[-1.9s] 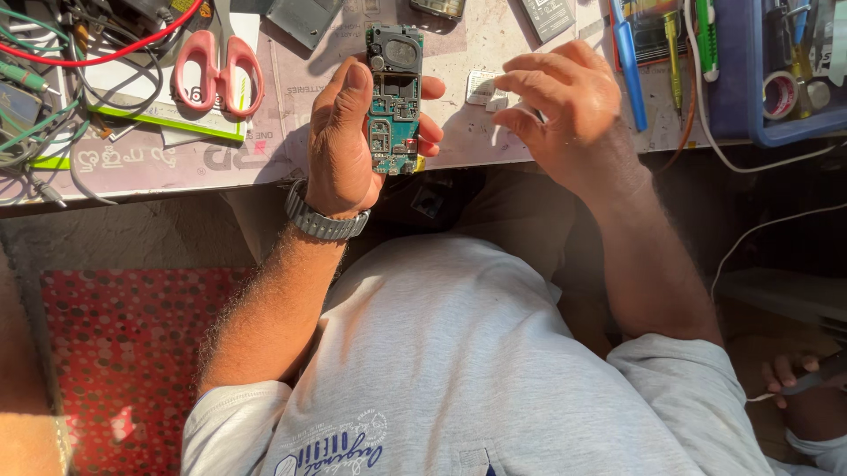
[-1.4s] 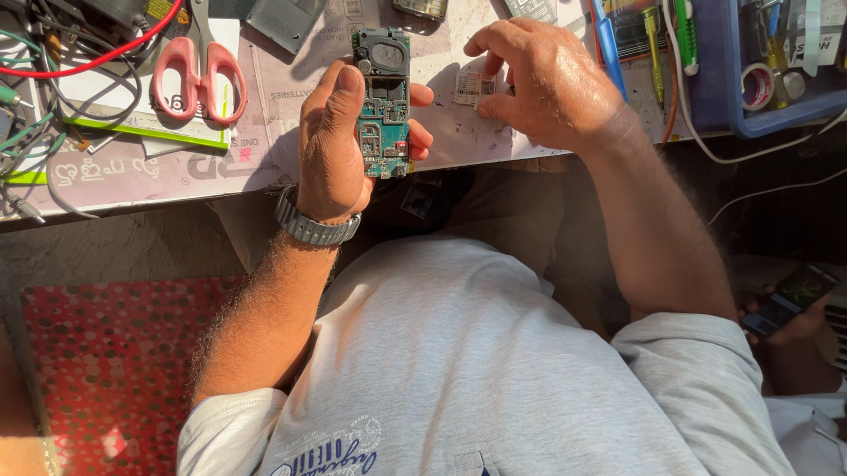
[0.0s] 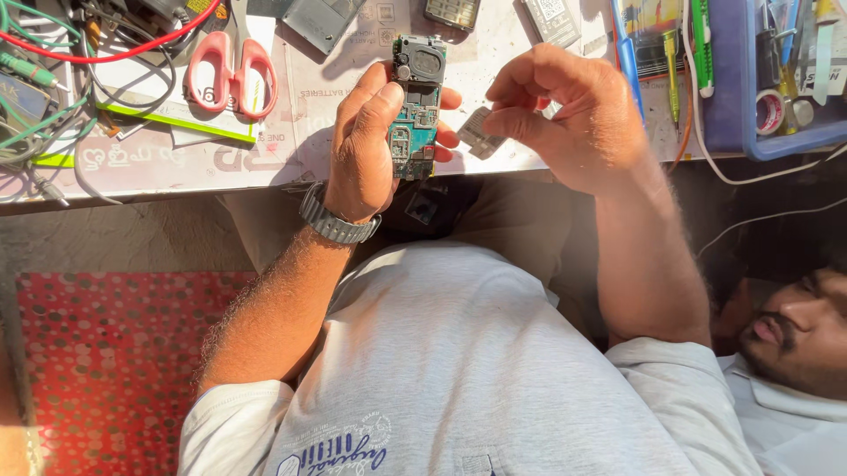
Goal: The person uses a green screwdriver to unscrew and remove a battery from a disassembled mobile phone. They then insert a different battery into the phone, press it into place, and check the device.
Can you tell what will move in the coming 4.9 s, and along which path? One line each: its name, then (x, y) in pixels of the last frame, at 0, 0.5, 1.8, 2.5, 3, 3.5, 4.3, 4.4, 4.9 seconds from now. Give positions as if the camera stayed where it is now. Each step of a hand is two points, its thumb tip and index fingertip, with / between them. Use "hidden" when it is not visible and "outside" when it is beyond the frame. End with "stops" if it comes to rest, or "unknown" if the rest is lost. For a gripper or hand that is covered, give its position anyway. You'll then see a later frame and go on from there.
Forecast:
green phone circuit board: (416, 108) (420, 110) (419, 111) (411, 102) (410, 96) (413, 91) (418, 83) stops
small plate with white label: (482, 132) (440, 104) (489, 81) (482, 78) stops
left hand: (391, 88)/(430, 76) (420, 99)/(430, 83) (407, 86)/(433, 79) (409, 79)/(404, 65) (407, 76)/(383, 31) unknown
right hand: (487, 118)/(493, 96) (444, 114)/(441, 91) (504, 96)/(500, 77) (550, 99)/(567, 82) (539, 100)/(556, 85) (401, 215)/(409, 185) (421, 190)/(460, 140) (424, 187)/(465, 139) (427, 182)/(466, 136)

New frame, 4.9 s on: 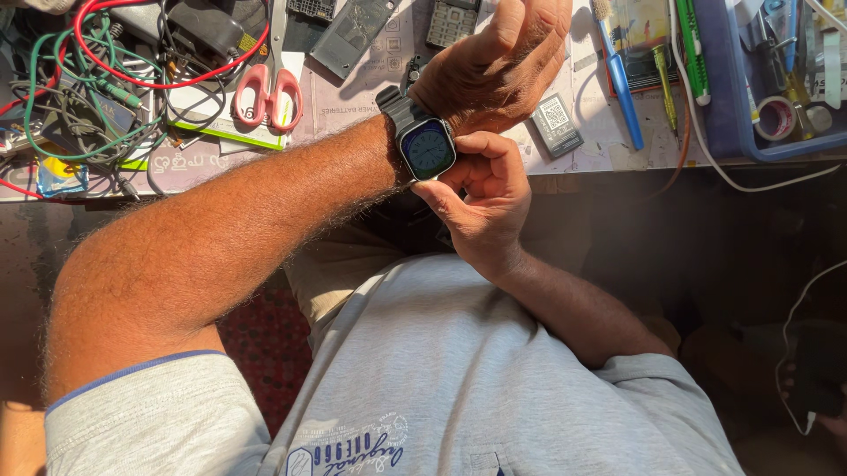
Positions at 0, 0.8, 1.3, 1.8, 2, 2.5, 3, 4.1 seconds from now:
left hand: (508, 47)/(521, 20) (437, 31)/(441, 17) (364, 102)/(340, 133) (366, 106)/(343, 131) (368, 107)/(346, 133) (375, 110)/(354, 139) (380, 114)/(375, 135) (368, 113)/(353, 144)
right hand: (425, 184)/(460, 143) (454, 212)/(490, 190) (504, 158)/(529, 139) (576, 134)/(529, 101) (569, 115)/(531, 92) (490, 120)/(513, 111) (508, 179)/(520, 181) (546, 132)/(576, 94)

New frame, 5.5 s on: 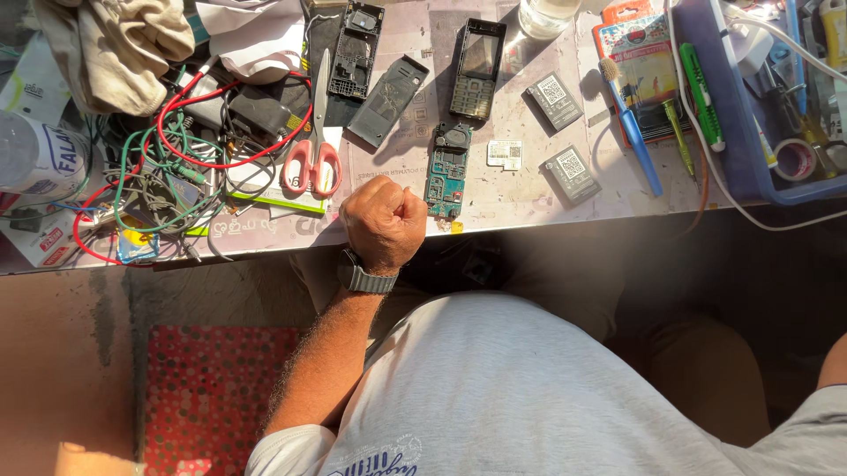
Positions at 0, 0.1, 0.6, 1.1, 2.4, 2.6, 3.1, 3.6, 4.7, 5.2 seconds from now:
left hand: (403, 189)/(389, 215) (402, 192)/(388, 218) (394, 187)/(379, 213) (397, 194)/(380, 221) (415, 191)/(398, 215) (416, 191)/(399, 214) (412, 189)/(397, 212) (411, 170)/(394, 188) (455, 197)/(436, 209) (440, 172)/(420, 189)
right hand: (633, 110)/(656, 93) (638, 113)/(659, 95) (654, 118)/(663, 98) (670, 134)/(671, 111) (614, 273)/(614, 275) (585, 285)/(588, 293) (566, 282)/(575, 295) (568, 328)/(579, 346) (593, 251)/(610, 264) (568, 279)/(570, 297)

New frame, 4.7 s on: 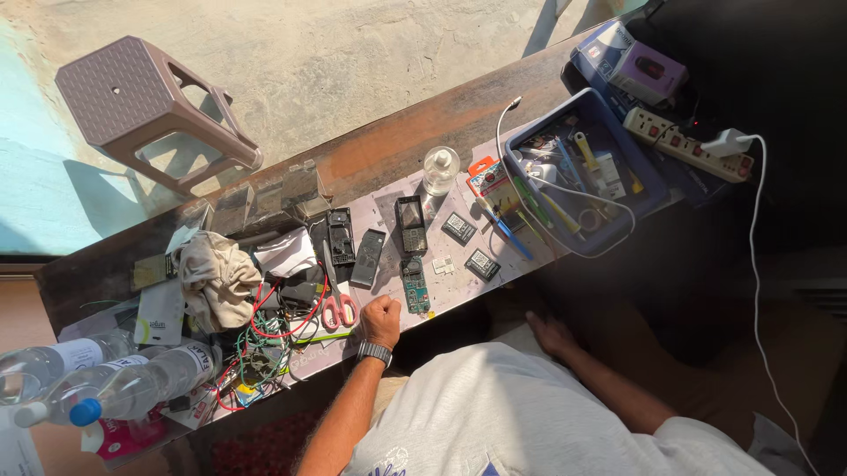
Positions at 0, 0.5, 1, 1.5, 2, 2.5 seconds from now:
left hand: (397, 298)/(388, 313) (372, 292)/(364, 308) (361, 314)/(344, 333) (358, 306)/(340, 332) (343, 302)/(332, 327) (345, 320)/(337, 343)
right hand: (512, 297)/(539, 295) (507, 324)/(522, 333) (502, 331)/(514, 333) (511, 362)/(520, 359) (479, 255)/(487, 248) (477, 218)/(480, 208)

